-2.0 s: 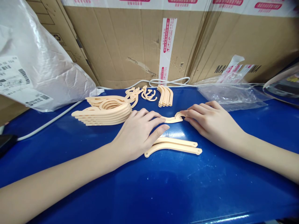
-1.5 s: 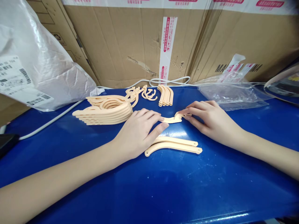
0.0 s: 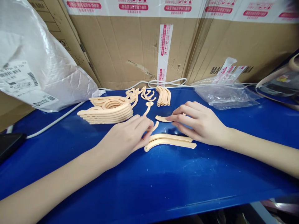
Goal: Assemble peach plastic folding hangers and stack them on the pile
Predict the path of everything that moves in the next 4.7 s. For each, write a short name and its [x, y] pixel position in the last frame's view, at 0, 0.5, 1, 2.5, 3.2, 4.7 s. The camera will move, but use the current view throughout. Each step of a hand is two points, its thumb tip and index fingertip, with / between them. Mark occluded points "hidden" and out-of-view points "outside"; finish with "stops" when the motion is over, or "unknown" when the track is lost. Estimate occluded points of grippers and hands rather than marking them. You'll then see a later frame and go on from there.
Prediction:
peach plastic hanger hook: [149, 116] [158, 129] [172, 117] [175, 112] [173, 115] [177, 110]
long peach hanger arm: [170, 142] [170, 142] [170, 144] [141, 119] [142, 136] [146, 131]
left hand: [151, 130]/[149, 133] [157, 151]/[157, 149] [152, 151]/[153, 151] [147, 122]/[147, 130] [158, 146]/[152, 143] [155, 140]/[160, 134]
right hand: [176, 124]/[167, 121] [172, 130]/[167, 126] [171, 119]/[171, 122] [171, 120]/[173, 125] [172, 124]/[177, 128] [171, 121]/[173, 111]

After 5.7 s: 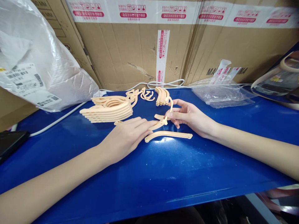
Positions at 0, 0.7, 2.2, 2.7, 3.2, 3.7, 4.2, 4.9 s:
peach plastic hanger hook: [171, 105] [172, 108] [171, 106] [171, 108] [173, 113] [163, 105] [151, 109] [147, 108]
long peach hanger arm: [144, 128] [143, 128] [144, 131] [141, 131] [133, 133] [129, 136] [131, 142] [126, 142]
long peach hanger arm: [168, 134] [168, 134] [168, 134] [168, 134] [168, 134] [168, 134] [162, 133] [162, 130]
left hand: [152, 132]/[157, 124] [148, 133]/[158, 126] [147, 131]/[157, 126] [149, 131]/[155, 126] [152, 131]/[153, 130] [153, 127]/[150, 131] [153, 125]/[152, 126] [149, 120]/[150, 129]
right hand: [166, 116]/[169, 107] [166, 118]/[170, 109] [166, 115]/[162, 101] [164, 118]/[166, 105] [164, 125]/[171, 122] [161, 130]/[161, 122] [159, 136]/[161, 133] [159, 137]/[166, 136]

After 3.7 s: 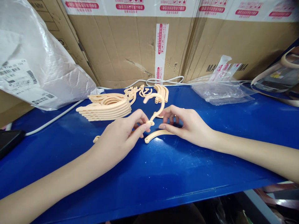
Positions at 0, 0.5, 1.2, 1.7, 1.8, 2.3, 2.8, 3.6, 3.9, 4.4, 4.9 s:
peach plastic hanger hook: [162, 101] [150, 106] [145, 105] [150, 109] [150, 109] [149, 108] [149, 108] [151, 111] [156, 111] [163, 114] [162, 118]
long peach hanger arm: [126, 134] [129, 141] [124, 140] [123, 142] [122, 143] [122, 146] [123, 146] [125, 144] [133, 135] [130, 135] [133, 137]
long peach hanger arm: [164, 132] [161, 131] [162, 128] [162, 127] [162, 127] [161, 129] [162, 131] [162, 131] [164, 129] [169, 124] [165, 123]
left hand: [152, 125]/[149, 129] [151, 122]/[150, 124] [147, 117]/[148, 127] [149, 120]/[152, 126] [150, 121]/[153, 126] [149, 123]/[152, 123] [149, 125]/[154, 123] [151, 127]/[150, 140] [152, 130]/[145, 142] [151, 135]/[148, 139] [151, 139]/[153, 139]
right hand: [160, 128]/[161, 120] [158, 133]/[160, 131] [158, 135]/[165, 134] [160, 131]/[154, 125] [160, 131]/[154, 124] [159, 134]/[154, 125] [159, 135]/[157, 130] [159, 135]/[159, 131] [157, 135]/[159, 128] [155, 139]/[159, 113] [155, 142]/[156, 115]

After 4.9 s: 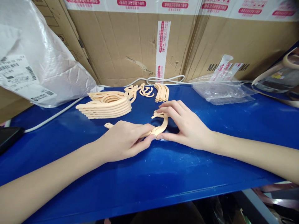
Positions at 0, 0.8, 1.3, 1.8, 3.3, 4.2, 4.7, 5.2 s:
peach plastic hanger hook: [163, 116] [156, 114] [159, 120] [162, 119] stops
long peach hanger arm: [133, 135] [151, 141] [161, 142] [160, 135] [169, 133] stops
long peach hanger arm: [165, 121] [161, 111] [162, 117] [164, 115] stops
short peach hooked hanger extension: hidden hidden hidden hidden [166, 97] [170, 97] [165, 101] [154, 123]
short peach hooked hanger extension: [162, 114] [162, 114] [162, 114] [162, 114] [162, 114] [147, 113] [141, 115] [143, 113]
left hand: [152, 137]/[153, 138] [158, 144]/[163, 134] [159, 146]/[161, 141] [155, 139]/[158, 135] [153, 135]/[161, 126] [142, 121]/[140, 119] [139, 122]/[131, 124] [140, 118]/[150, 112]
right hand: [156, 140]/[157, 113] [165, 122]/[164, 127] [173, 120]/[162, 119] [170, 116]/[162, 117] [173, 102]/[175, 106] [170, 102]/[173, 109] [166, 109]/[168, 115] [167, 123]/[167, 124]

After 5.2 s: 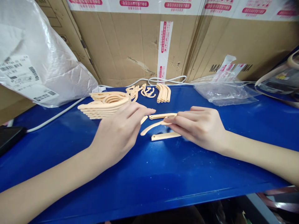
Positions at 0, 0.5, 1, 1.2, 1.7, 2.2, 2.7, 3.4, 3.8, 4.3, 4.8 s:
peach plastic hanger hook: [167, 120] [167, 120] [167, 120] [167, 120] [170, 118] [173, 116] [171, 112] [171, 109] [171, 109] [170, 110] [168, 114]
long peach hanger arm: [172, 135] [172, 135] [172, 135] [169, 135] [162, 136] [166, 138] [166, 129] [167, 127] [167, 129] [167, 131] [166, 132]
long peach hanger arm: [168, 115] [168, 115] [168, 115] [168, 115] [168, 115] [173, 109] [173, 106] [173, 102] [173, 102] [172, 104] [171, 107]
short peach hooked hanger extension: [158, 124] [162, 129] [158, 127] [156, 141] [148, 125] [147, 124] [151, 122] [150, 124] [148, 129] [149, 131] [150, 133]
left hand: [143, 120]/[153, 114] [156, 133]/[159, 126] [153, 130]/[157, 125] [164, 148]/[158, 138] [152, 127]/[145, 133] [151, 125]/[145, 132] [150, 124]/[147, 131] [149, 124]/[145, 135] [154, 133]/[145, 133] [155, 136]/[144, 135] [152, 134]/[138, 137]
right hand: [170, 125]/[170, 125] [170, 127]/[164, 122] [168, 127]/[167, 127] [166, 139]/[170, 140] [162, 140]/[166, 137] [165, 144]/[165, 135] [165, 134]/[161, 128] [165, 132]/[158, 124] [165, 133]/[158, 125] [167, 136]/[158, 128] [167, 136]/[158, 129]

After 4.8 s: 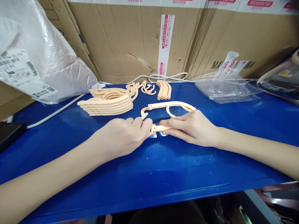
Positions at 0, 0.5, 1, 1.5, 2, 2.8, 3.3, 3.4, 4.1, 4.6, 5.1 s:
peach plastic hanger hook: [169, 110] [169, 110] [169, 109] [169, 110] [168, 110] [163, 116] [159, 113] [158, 113] [158, 109] [158, 108] [158, 106]
long peach hanger arm: [166, 128] [167, 127] [167, 127] [167, 128] [166, 130] [167, 127] [167, 128] [167, 132] [162, 133] [163, 141] [164, 144]
long peach hanger arm: [171, 103] [172, 105] [172, 103] [171, 104] [170, 104] [163, 110] [159, 107] [158, 108] [160, 103] [162, 102] [164, 101]
short peach hooked hanger extension: [150, 129] [149, 129] [148, 128] [147, 129] [147, 133] [148, 131] hidden hidden hidden [161, 135] [159, 139]
left hand: [152, 130]/[138, 133] [153, 130]/[138, 132] [153, 129]/[138, 132] [153, 130]/[138, 133] [155, 132]/[139, 136] [155, 131]/[145, 133] [155, 135]/[144, 138] [154, 136]/[146, 139] [154, 127]/[151, 121] [148, 133]/[159, 139] [150, 126]/[162, 120]
right hand: [167, 132]/[158, 125] [166, 131]/[157, 126] [166, 130]/[157, 124] [165, 131]/[157, 126] [166, 133]/[156, 126] [170, 116]/[167, 117] [170, 109]/[166, 116] [168, 112]/[165, 117] [168, 113]/[163, 114] stops

